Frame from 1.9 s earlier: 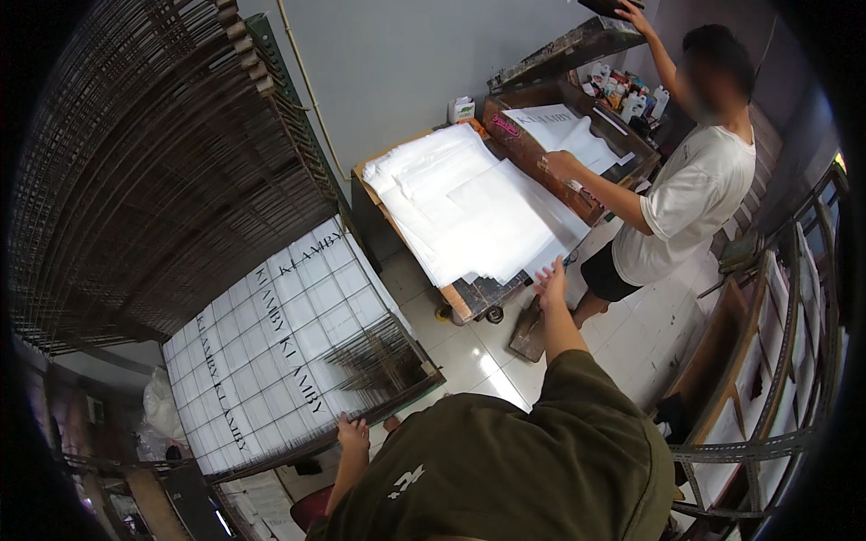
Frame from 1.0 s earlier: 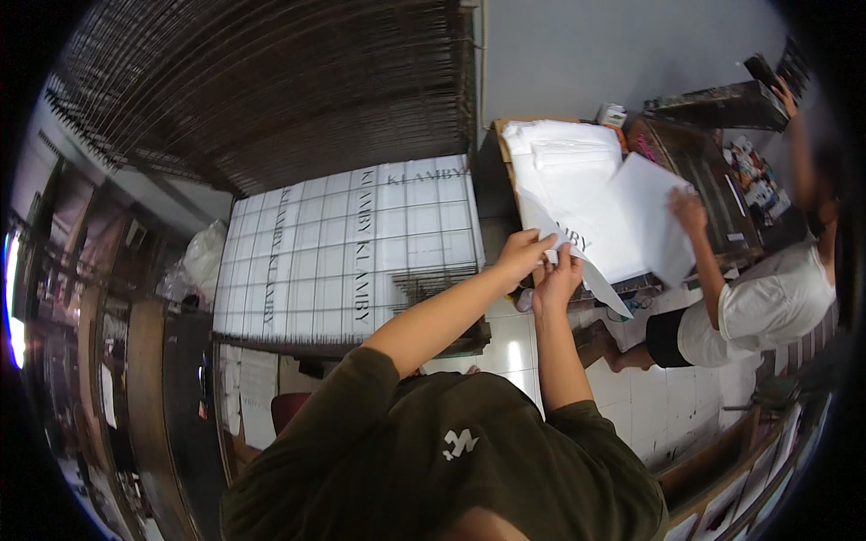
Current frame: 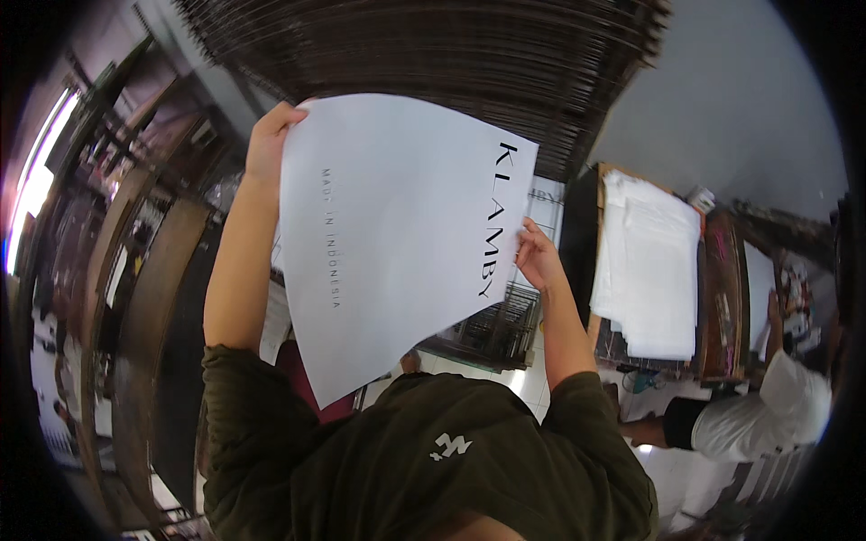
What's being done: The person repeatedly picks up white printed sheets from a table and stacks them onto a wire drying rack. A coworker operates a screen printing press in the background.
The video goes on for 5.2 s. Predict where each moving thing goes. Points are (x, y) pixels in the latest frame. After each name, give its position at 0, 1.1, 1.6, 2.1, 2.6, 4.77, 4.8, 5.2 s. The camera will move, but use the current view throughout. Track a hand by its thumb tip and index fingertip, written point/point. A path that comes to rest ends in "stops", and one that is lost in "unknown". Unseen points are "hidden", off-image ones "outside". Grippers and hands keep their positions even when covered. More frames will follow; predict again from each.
white KLAMBY printed sheet: (399, 227) (300, 170) (336, 169) stops
white KLAMBY printed sheet: (759, 291) hidden hidden hidden hidden (661, 293) (660, 293) (661, 336)
left hand: (301, 113)/(327, 108) (313, 402)/(315, 406) (302, 404)/(306, 410) (299, 382)/(302, 387) (297, 393)/(298, 399) (531, 263)/(532, 247) (551, 276)/(548, 269) (607, 293)/(605, 293)
right hand: (526, 231)/(513, 218) (353, 168)/(355, 153) (386, 183)/(394, 169) (391, 185)/(398, 172) (392, 185)/(397, 175) (633, 315)/(630, 313) (630, 312)/(627, 311) (584, 311)/(603, 305)

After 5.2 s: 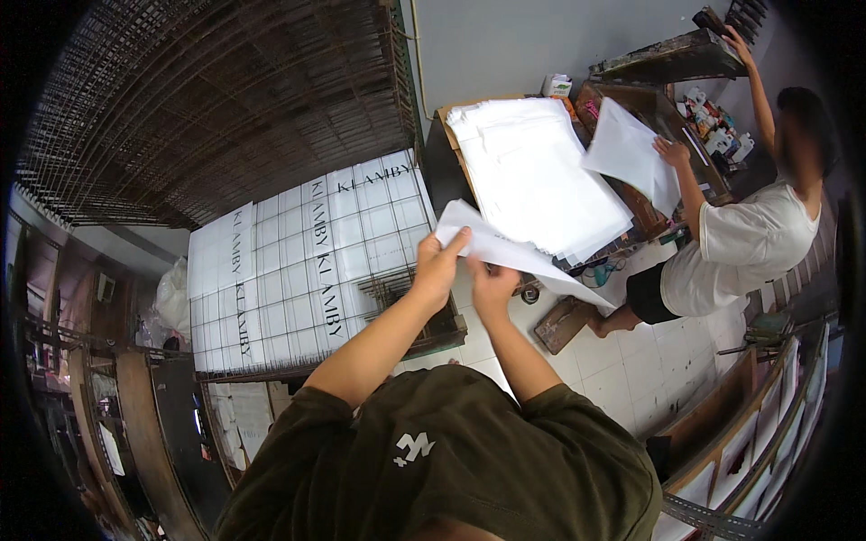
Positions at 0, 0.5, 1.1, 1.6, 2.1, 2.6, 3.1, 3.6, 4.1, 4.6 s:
white KLAMBY printed sheet: (514, 253) (341, 260) (255, 289) (280, 283) (284, 227) (293, 225) stops
left hand: (470, 232)/(474, 231) (271, 180)/(309, 163) (171, 273)/(179, 260) (242, 261)/(243, 258) (229, 270)/(212, 256) (293, 437)/(289, 434) (286, 411)/(282, 411) (300, 436)/(296, 434) (313, 383)/(310, 382) (338, 406)/(337, 404)
right hand: (463, 259)/(482, 242) (485, 255)/(474, 257) (364, 253)/(353, 252) (373, 270)/(371, 257) (356, 222)/(358, 210) (365, 214)/(366, 203) (364, 219)/(364, 203) (371, 225)/(375, 214) (527, 298)/(534, 292) (538, 295)/(541, 291)

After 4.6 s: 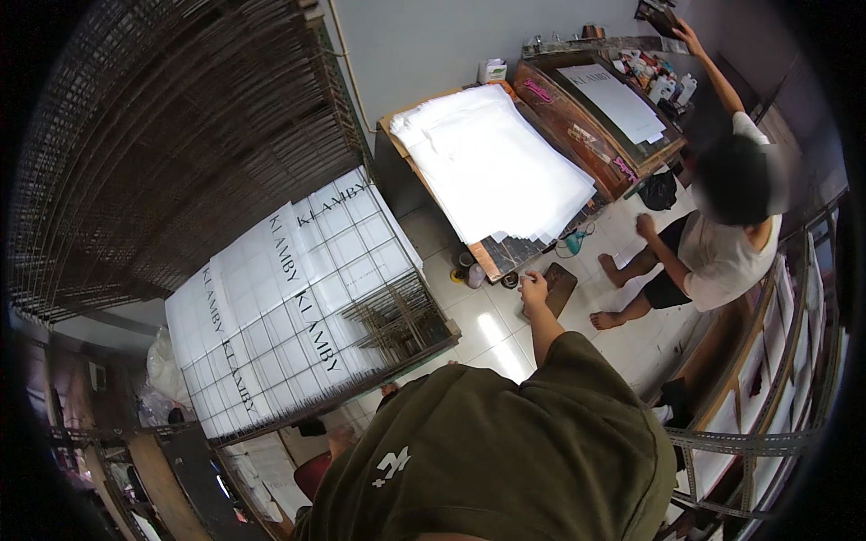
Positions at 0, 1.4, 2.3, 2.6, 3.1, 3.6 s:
white KLAMBY printed sheet: (612, 101) (612, 101) (612, 101) (612, 101) (612, 101) (523, 195)
left hand: (356, 434)/(354, 433) (408, 387)/(411, 385) (444, 378)/(446, 370) (429, 366)/(431, 362) (387, 372)/(387, 370) (454, 276)/(441, 282)
right hand: (522, 279)/(524, 274) (521, 328)/(523, 318) (486, 377)/(478, 375) (492, 331)/(483, 323) (548, 204)/(536, 210) (509, 226)/(504, 225)

